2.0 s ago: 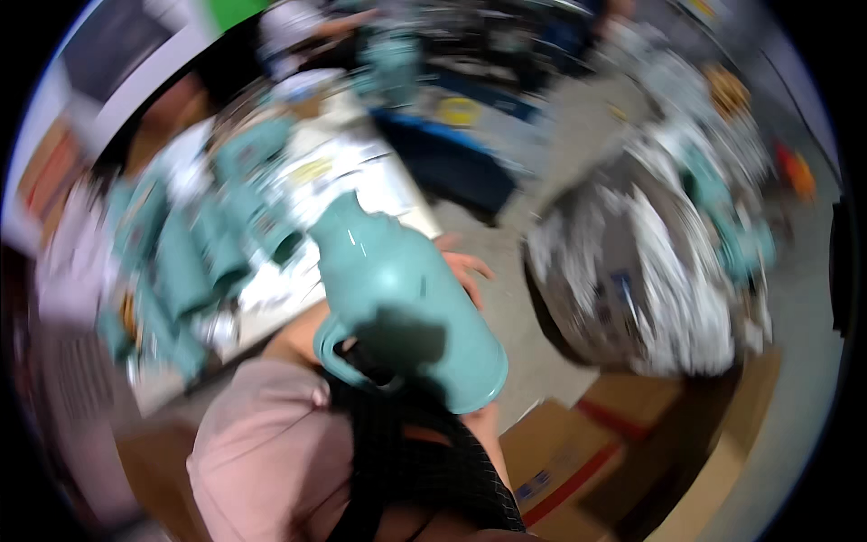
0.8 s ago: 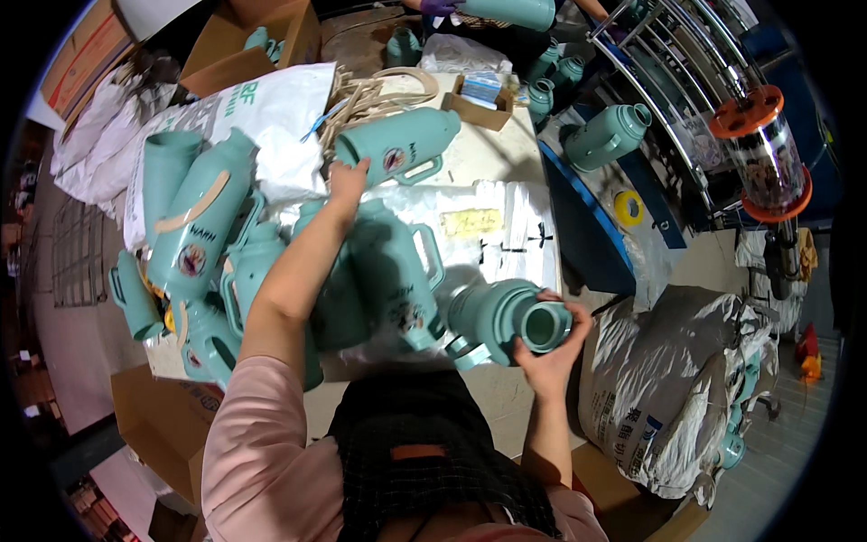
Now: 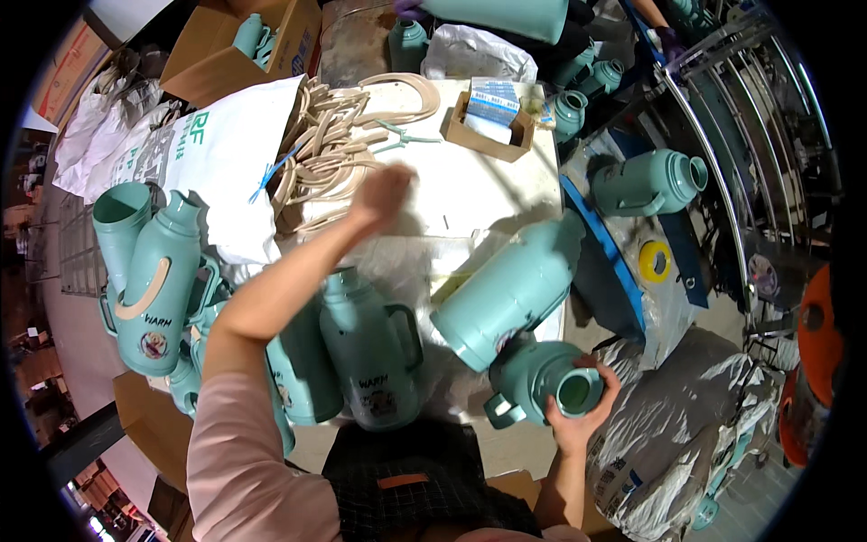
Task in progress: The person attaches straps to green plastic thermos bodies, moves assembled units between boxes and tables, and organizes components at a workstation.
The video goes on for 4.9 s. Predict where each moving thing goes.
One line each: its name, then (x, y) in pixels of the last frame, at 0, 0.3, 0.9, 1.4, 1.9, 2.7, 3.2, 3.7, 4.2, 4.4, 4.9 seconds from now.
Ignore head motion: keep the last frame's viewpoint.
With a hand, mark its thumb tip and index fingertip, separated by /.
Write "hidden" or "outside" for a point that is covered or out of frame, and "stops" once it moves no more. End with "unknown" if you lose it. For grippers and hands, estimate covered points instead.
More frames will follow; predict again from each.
green thermos body: (545, 381) (537, 368) (533, 371) (522, 359) (520, 355) (521, 366) (523, 355) (538, 374) (492, 537) outside outside
beige plastic strap: hidden hidden hidden hidden hidden hidden (430, 151) (476, 175) (561, 389) (548, 451) outside
thin green plastic scraps: (404, 137) (404, 137) (404, 137) (404, 137) (400, 177) (418, 180) (204, 29) hidden hidden hidden hidden
left hand: (404, 189)/(405, 183) (397, 134)/(398, 117) (378, 153)/(376, 155) (390, 168)/(393, 162) (409, 179)/(413, 179) (434, 232)/(443, 227) (381, 159)/(378, 156) (420, 220)/(416, 219) (508, 405)/(507, 428) (486, 460)/(481, 480) outside
right hand: (549, 397)/(599, 364) (542, 402)/(594, 374) (545, 390)/(596, 358) (538, 388)/(591, 355) (533, 384)/(584, 350) (528, 380)/(579, 344) (529, 375)/(576, 337) (530, 392)/(583, 359) outside/(584, 503) outside/(556, 529) outside

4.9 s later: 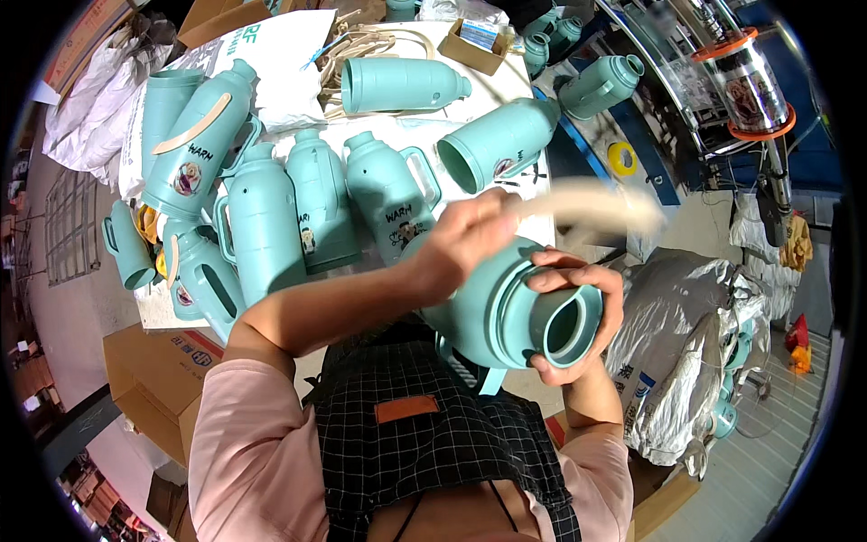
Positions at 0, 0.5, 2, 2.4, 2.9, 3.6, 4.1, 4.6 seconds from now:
green thermos body: (499, 305) (385, 292) (133, 238) stops
green thermos body: (389, 196) (389, 196) (389, 196) (389, 196) (388, 224) (471, 203) (457, 202) (483, 202)
green thermos body: (402, 84) (402, 84) (402, 84) (402, 84) (402, 84) (416, 184) stops
beige plastic strap: (603, 206) (403, 125) (144, 233) hidden hidden hidden hidden hidden
beige plastic strap: hidden hidden hidden hidden hidden (403, 62) (395, 86) outside
left hand: (512, 221)/(505, 243) (363, 247)/(320, 201) (134, 283)/(137, 292) (327, 177)/(323, 157) (367, 80)/(359, 88) (374, 243)/(382, 255) (375, 121)/(375, 120) (395, 57)/(398, 65)
right hand: (528, 354)/(576, 265) (461, 192)/(447, 170) (451, 248)/(456, 271) (385, 149)/(405, 129) (376, 179)/(387, 157) (457, 234)/(502, 206) (464, 249)/(464, 205) (512, 236)/(535, 183)

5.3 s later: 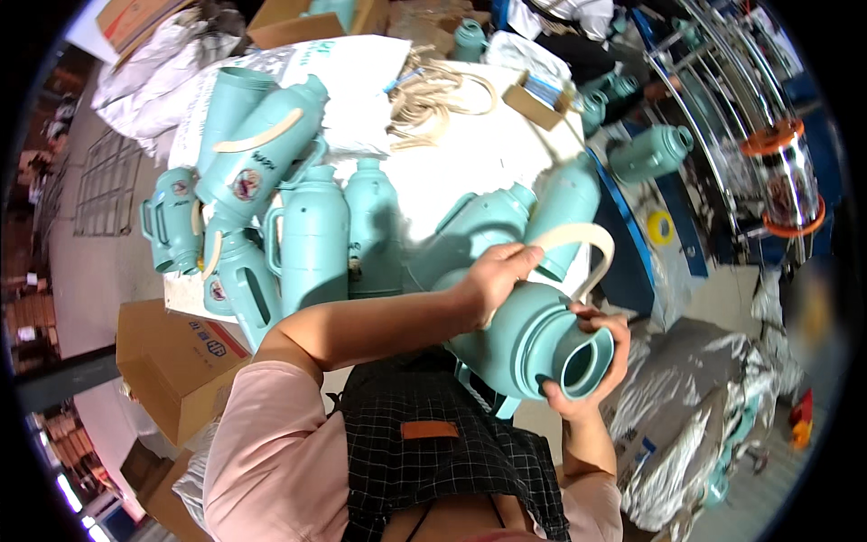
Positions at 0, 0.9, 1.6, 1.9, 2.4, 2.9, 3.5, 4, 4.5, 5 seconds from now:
green thermos body: (526, 339) (440, 322) (279, 311) (129, 254) (177, 215) stops
green thermos body: (471, 237) (471, 237) (471, 237) (471, 237) (463, 248) (498, 186) (500, 190) (490, 246) (443, 343) (413, 334)
beige plastic strap: (585, 233) (442, 181) (287, 262) (158, 273) (196, 217) stops
beige plastic strap: hidden hidden hidden hidden (488, 94) (488, 94) (529, 123) (506, 128) (527, 205) (421, 173)
left hand: (536, 246)/(541, 267) (438, 380)/(428, 302) (188, 352)/(181, 282) (136, 321)/(142, 303) (210, 245)/(203, 242) (452, 149)/(447, 141) (482, 149)/(486, 148) (474, 155)/(477, 177) (488, 226)/(488, 252) (347, 251)/(349, 263)
right hand: (542, 380)/(593, 321) (482, 222)/(469, 209) (514, 256)/(529, 244) (513, 284)/(521, 282) (509, 191)/(540, 194) (506, 229)/(548, 207) (525, 233)/(567, 227) (557, 304)/(583, 250) (499, 397)/(537, 327) (481, 274)/(504, 234)

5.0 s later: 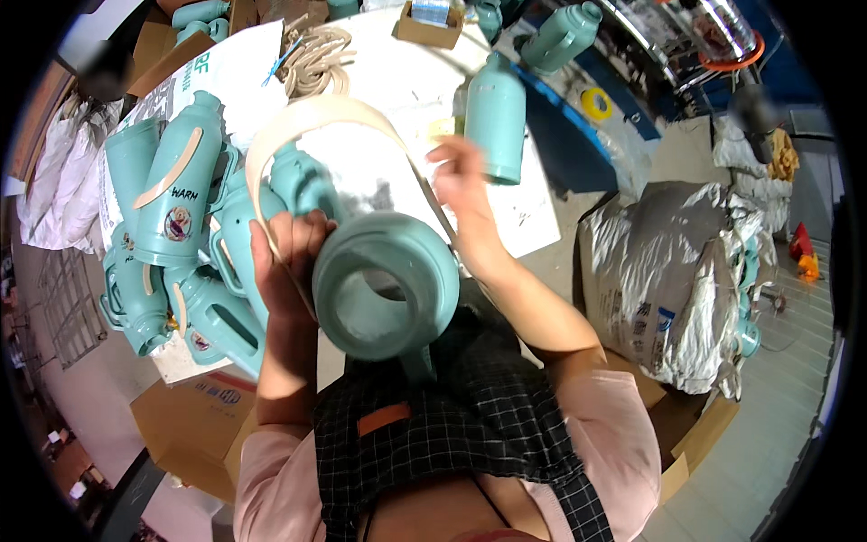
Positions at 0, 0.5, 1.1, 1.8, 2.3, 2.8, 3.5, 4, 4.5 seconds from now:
green thermos body: (494, 119) (494, 119) (494, 119) (483, 111) (428, 223) (429, 152) (468, 207) (476, 246) (401, 267)
green thermos body: (386, 285) (183, 305) (105, 282) (114, 276) stops
beige plastic strap: (322, 108) (191, 153) (125, 216) hidden hidden hidden hidden hidden hidden
beige plastic strap: hidden hidden hidden hidden hidden (335, 76) (463, 68) (492, 83) (351, 107)
left hand: (285, 228)/(293, 241) (370, 350)/(299, 271) (121, 414)/(116, 391) (317, 195)/(336, 186) (436, 214)/(445, 214) (287, 97)/(283, 91) (417, 125)/(417, 140) (432, 126)/(439, 157) (298, 206)/(302, 202)
right hand: (432, 193)/(440, 145) (361, 186)/(350, 176) (449, 194)/(453, 187) (493, 162)/(500, 149) (517, 239)/(478, 109) (438, 167)/(447, 120) (515, 188)/(561, 122) (504, 291)/(564, 173) (441, 179)/(421, 156)

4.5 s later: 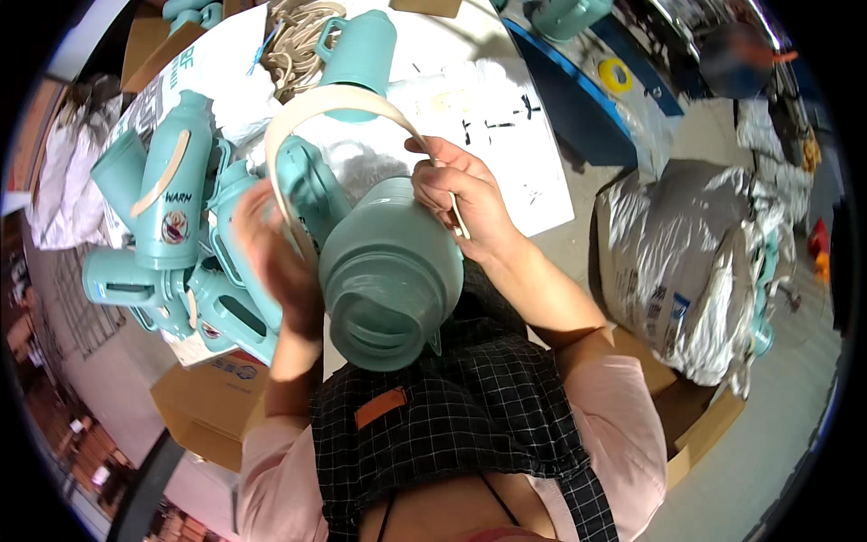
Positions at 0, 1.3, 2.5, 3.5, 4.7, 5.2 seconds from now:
green thermos body: (390, 271) (140, 338) (173, 220) stops
green thermos body: (237, 217) hidden (281, 261) (436, 139) (467, 182) (455, 243)
beige plastic strap: (332, 96) (77, 330) (203, 224) stops
beige plastic strap: hidden hidden hidden hidden (502, 105) (404, 62)
left hand: (270, 224)/(275, 217) (127, 414)/(110, 369) (296, 358)/(296, 336) (300, 79)/(294, 71) (448, 162)/(433, 143) (378, 116)/(396, 140)
right hand: (429, 181)/(406, 153) (438, 178)/(426, 190) (332, 188)/(335, 169) (441, 156)/(467, 98) (474, 203)/(512, 116) (514, 265)/(538, 165)

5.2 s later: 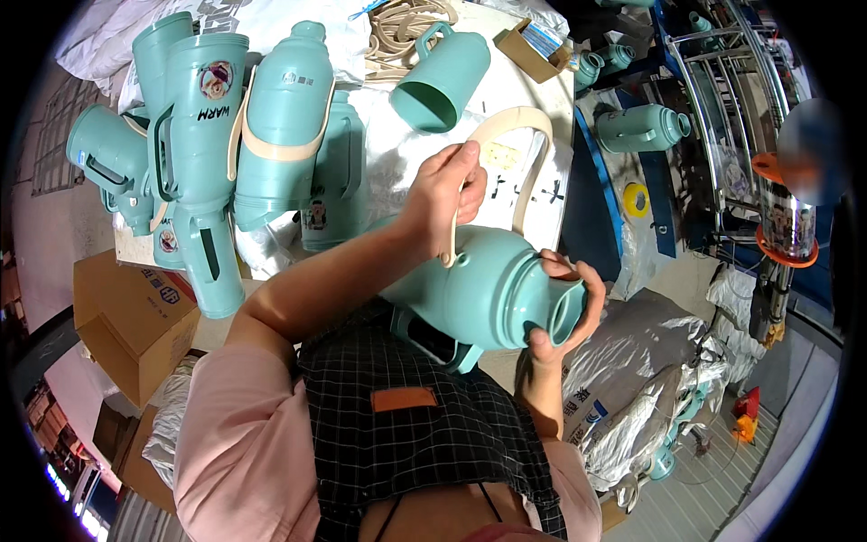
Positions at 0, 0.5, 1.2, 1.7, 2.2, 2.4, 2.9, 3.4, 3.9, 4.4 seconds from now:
green thermos body: (481, 287) (466, 322) (375, 277) (390, 277) (261, 210) (123, 79) (105, 182) (108, 241) stops
green thermos body: hidden (525, 112) (525, 112) (525, 112) (525, 112) (525, 112) (533, 116) (528, 150) (482, 185) (448, 167)
beige plastic strap: (522, 118) (573, 163) (409, 96) (391, 99) (248, 122) (142, 110) (123, 157) (111, 197) (105, 229) (105, 229)
left hand: (475, 147)/(478, 177) (475, 203)/(461, 243) (314, 185)/(329, 186) (416, 351)/(423, 270) (76, 273)/(92, 180) (76, 203)/(88, 181) (122, 182)/(117, 196) (393, 104)/(349, 82) (115, 284)/(120, 299) (131, 249)/(127, 253)
right hand: (529, 328)/(577, 259) (467, 387)/(532, 320) (462, 204)/(466, 170) (459, 205)/(454, 174) (467, 221)/(467, 216) (476, 226)/(472, 224) (547, 145)/(532, 145) (535, 220)/(526, 209) (525, 240)/(511, 232) (529, 218)/(517, 205)

